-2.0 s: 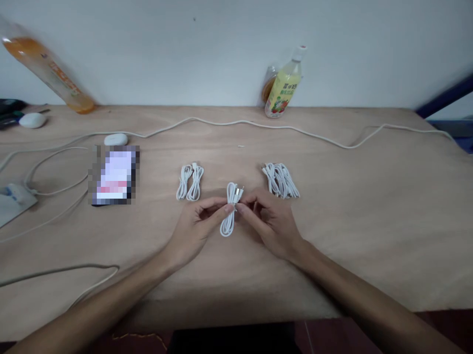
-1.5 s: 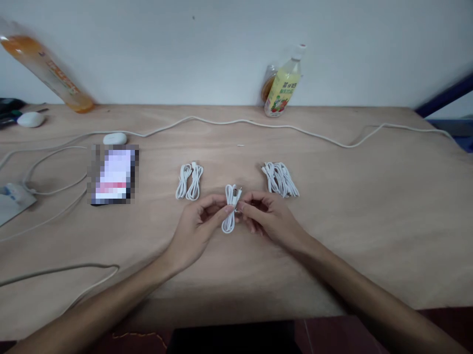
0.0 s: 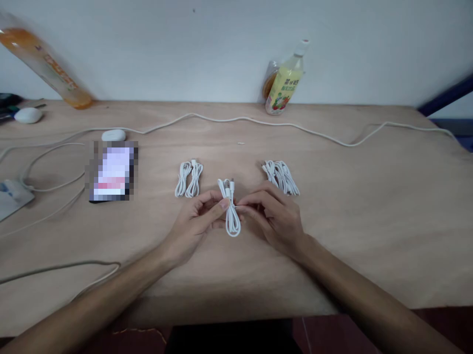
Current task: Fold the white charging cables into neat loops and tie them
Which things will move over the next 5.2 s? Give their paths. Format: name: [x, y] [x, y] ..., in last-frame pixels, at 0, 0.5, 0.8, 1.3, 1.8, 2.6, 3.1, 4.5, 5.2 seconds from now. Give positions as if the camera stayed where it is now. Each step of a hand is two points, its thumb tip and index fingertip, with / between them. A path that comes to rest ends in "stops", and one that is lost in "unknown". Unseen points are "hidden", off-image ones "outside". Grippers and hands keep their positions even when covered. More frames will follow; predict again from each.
white coiled charging cable: [230, 206] [229, 204] [227, 203] [226, 203] [227, 206] [228, 205] [226, 204] [214, 195] [206, 209]
thin white twist tie: [235, 206] [235, 206] [233, 204] [233, 204] [236, 209] [235, 205] [234, 206] [222, 221] [240, 210]
left hand: [234, 202]/[235, 208] [237, 206]/[228, 208] [234, 201]/[227, 206] [237, 206]/[223, 204] [237, 206]/[225, 201] [234, 207]/[226, 200] [235, 205]/[226, 196] [224, 191]/[208, 194] [237, 209]/[235, 209]
right hand: [238, 204]/[236, 211] [233, 200]/[238, 215] [229, 206]/[236, 210] [230, 207]/[237, 214] [240, 206]/[238, 211] [241, 205]/[236, 213] [233, 204]/[240, 217] [233, 222]/[231, 233] [243, 208]/[242, 218]

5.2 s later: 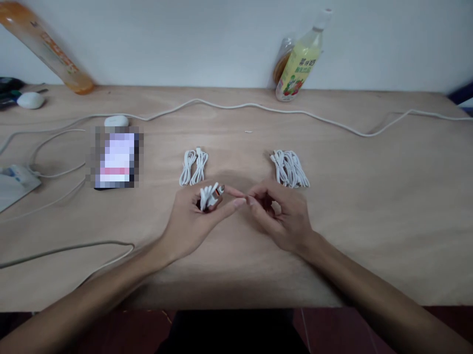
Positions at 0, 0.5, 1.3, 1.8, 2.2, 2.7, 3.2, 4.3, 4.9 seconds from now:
thin white twist tie: [246, 200] [242, 197] [239, 194] [239, 194] [238, 195] [238, 194] [239, 196] [236, 197] [241, 190]
left hand: [243, 198]/[241, 199] [238, 192]/[234, 203] [232, 191]/[228, 205] [231, 192]/[224, 207] [232, 191]/[224, 205] [233, 190]/[226, 203] [235, 192]/[223, 208] [236, 191]/[222, 210] [244, 194]/[219, 211]
right hand: [250, 198]/[248, 208] [243, 199]/[238, 198] [242, 194]/[241, 200] [242, 193]/[240, 200] [243, 193]/[243, 201] [239, 197]/[241, 199] [245, 197]/[236, 200] [245, 194]/[241, 199] [241, 196]/[238, 194]

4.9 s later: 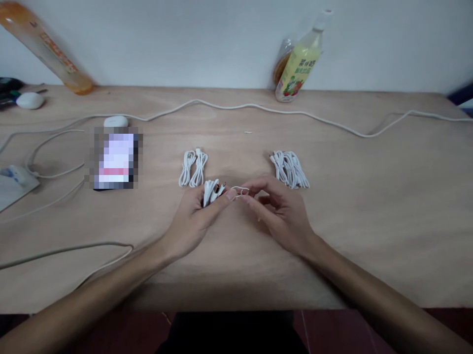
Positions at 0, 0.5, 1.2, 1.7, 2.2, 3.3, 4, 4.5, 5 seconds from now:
left hand: [244, 195]/[219, 212] [248, 202]/[227, 214] [249, 204]/[234, 207] [244, 195]/[223, 206] [246, 198]/[221, 213] [236, 197]/[228, 207] [242, 198]/[219, 211] [243, 197]/[227, 210] [243, 193]/[222, 211]
right hand: [241, 197]/[239, 195] [241, 197]/[242, 200] [239, 199]/[244, 204] [239, 195]/[240, 194] [245, 200]/[237, 206] [235, 197]/[243, 208] [242, 199]/[240, 203] [246, 199]/[244, 206] [244, 194]/[242, 199]

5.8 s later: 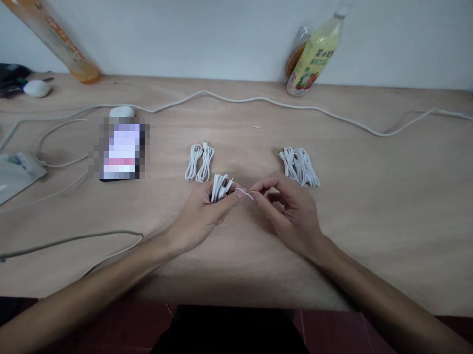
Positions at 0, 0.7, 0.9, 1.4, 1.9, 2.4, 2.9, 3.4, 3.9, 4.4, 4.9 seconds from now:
thin white twist tie: [245, 193] [245, 194] [245, 194] [245, 194] [245, 193] [249, 194] [252, 190] [251, 183] stops
left hand: [252, 192]/[245, 200] [248, 193]/[241, 204] [247, 192]/[242, 203] [244, 190]/[244, 202] [244, 190]/[239, 203] [252, 194]/[235, 211] [248, 189]/[245, 200] [247, 187]/[246, 194] [245, 188]/[244, 197] [250, 186]/[248, 199] [249, 186]/[243, 199]
right hand: [252, 192]/[251, 198] [247, 191]/[251, 198] [250, 192]/[252, 199] [251, 192]/[250, 198] [246, 194]/[249, 198] [249, 194]/[248, 198] [251, 189]/[252, 185] [246, 191]/[250, 194] [246, 191]/[249, 193] [249, 186]/[246, 192] [254, 183]/[250, 192]

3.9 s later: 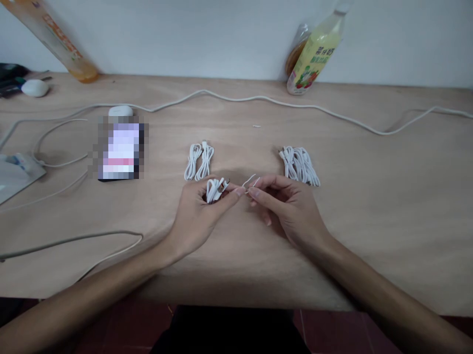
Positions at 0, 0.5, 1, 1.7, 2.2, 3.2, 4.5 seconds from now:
left hand: [245, 188]/[244, 197] [250, 186]/[248, 199] [250, 186]/[243, 199] [247, 188]/[238, 204] [244, 187]/[238, 202] [241, 188]/[238, 198] [236, 177]/[240, 192]
right hand: [246, 191]/[249, 193] [249, 186]/[246, 193] [254, 183]/[250, 192] [244, 196]/[247, 198] [244, 195]/[247, 200] [247, 195]/[247, 193] [249, 189]/[253, 201]

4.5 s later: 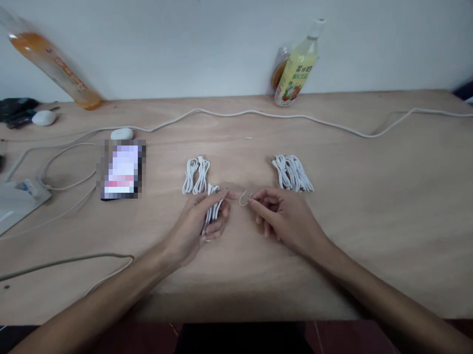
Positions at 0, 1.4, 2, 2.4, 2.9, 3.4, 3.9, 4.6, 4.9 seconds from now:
white coiled charging cable: [212, 207] [228, 227] [231, 232] [229, 221] [228, 218] [230, 216] [230, 219] [234, 216] [236, 216]
left hand: [231, 189]/[236, 203] [246, 194]/[261, 233] [244, 196]/[262, 243] [236, 191]/[258, 210] [244, 198]/[251, 189] [246, 199]/[251, 192] [251, 203]/[247, 203] [235, 205]/[235, 203] [226, 204]/[236, 211]
right hand: [245, 199]/[250, 210] [236, 213]/[247, 222] [235, 214]/[247, 228] [243, 206]/[250, 218] [242, 201]/[246, 214] [239, 202]/[244, 213] [237, 209]/[240, 217] [243, 204]/[247, 213] [244, 205]/[247, 211]

